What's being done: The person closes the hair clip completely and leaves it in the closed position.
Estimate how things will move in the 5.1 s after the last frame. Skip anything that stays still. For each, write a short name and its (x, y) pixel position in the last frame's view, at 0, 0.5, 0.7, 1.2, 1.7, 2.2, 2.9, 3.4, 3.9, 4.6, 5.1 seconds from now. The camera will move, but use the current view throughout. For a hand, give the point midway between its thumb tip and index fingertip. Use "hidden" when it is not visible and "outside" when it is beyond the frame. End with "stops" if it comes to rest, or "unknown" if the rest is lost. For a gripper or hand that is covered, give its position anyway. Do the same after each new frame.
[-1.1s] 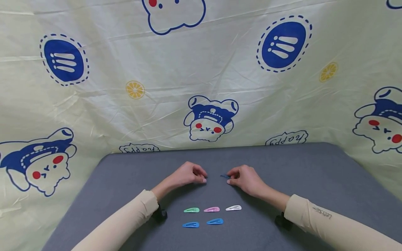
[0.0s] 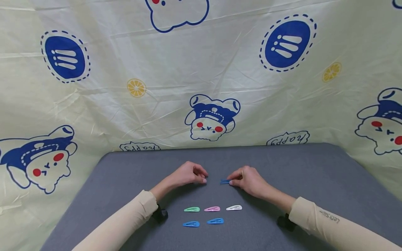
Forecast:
blue snap hair clip: (225, 182) (224, 179) (222, 177) (221, 177) (221, 182) (225, 190) (223, 201) (221, 206) (220, 206) (221, 210) (221, 206)
left hand: (213, 178) (213, 177) (213, 175) (214, 177) (213, 184) (217, 193) (224, 203) (226, 207) stops
right hand: (235, 180) (233, 178) (232, 176) (230, 178) (230, 181) (235, 189) (234, 201) (231, 203) (230, 203) (231, 207) (232, 202)

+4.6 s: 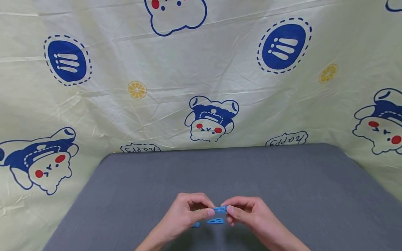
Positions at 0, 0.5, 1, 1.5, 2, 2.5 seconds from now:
blue snap hair clip: (220, 209) (220, 205) (221, 206) (225, 206) (233, 208) (238, 211)
left hand: (223, 209) (222, 206) (222, 206) (226, 208) (234, 209) (237, 212)
right hand: (231, 206) (231, 201) (230, 205) (234, 206) (243, 208) (248, 211)

